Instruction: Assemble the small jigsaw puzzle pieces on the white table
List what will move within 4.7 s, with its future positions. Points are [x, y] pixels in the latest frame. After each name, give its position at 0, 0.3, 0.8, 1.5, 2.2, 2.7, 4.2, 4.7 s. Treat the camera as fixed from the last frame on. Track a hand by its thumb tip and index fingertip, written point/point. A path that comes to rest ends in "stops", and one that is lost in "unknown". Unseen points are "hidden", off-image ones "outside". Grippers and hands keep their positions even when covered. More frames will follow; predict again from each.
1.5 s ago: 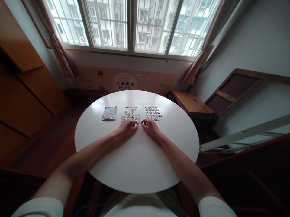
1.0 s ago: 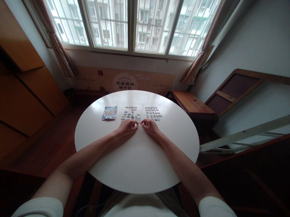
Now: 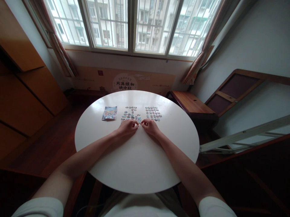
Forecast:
left hand: [138, 126]/[138, 127] [138, 126]/[138, 126] [138, 126]/[138, 126] [138, 126]/[138, 126] [131, 119]/[130, 123] [118, 111]/[117, 115] [119, 110]/[119, 113] [120, 111]/[120, 113]

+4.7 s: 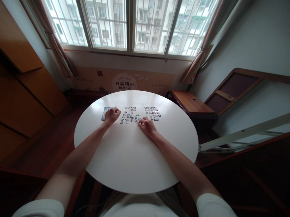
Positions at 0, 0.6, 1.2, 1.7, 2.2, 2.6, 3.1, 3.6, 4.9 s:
left hand: [119, 111]/[119, 113] [119, 111]/[119, 113] [119, 110]/[119, 113] [120, 111]/[120, 113] [120, 111]/[120, 114] [120, 111]/[119, 113] [127, 115]/[126, 118] [124, 116]/[126, 117] [117, 112]/[120, 114]

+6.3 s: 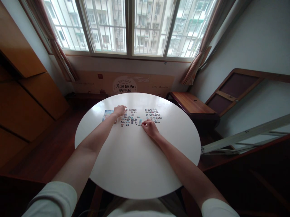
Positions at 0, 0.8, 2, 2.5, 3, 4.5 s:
small jigsaw piece: [126, 110] [126, 110] [136, 119] [137, 122] [139, 124] [140, 127]
left hand: [125, 110]/[127, 108] [127, 112]/[126, 110] [136, 119]/[135, 119] [138, 122]/[137, 121] [140, 124]/[137, 124] [138, 129]/[140, 126]

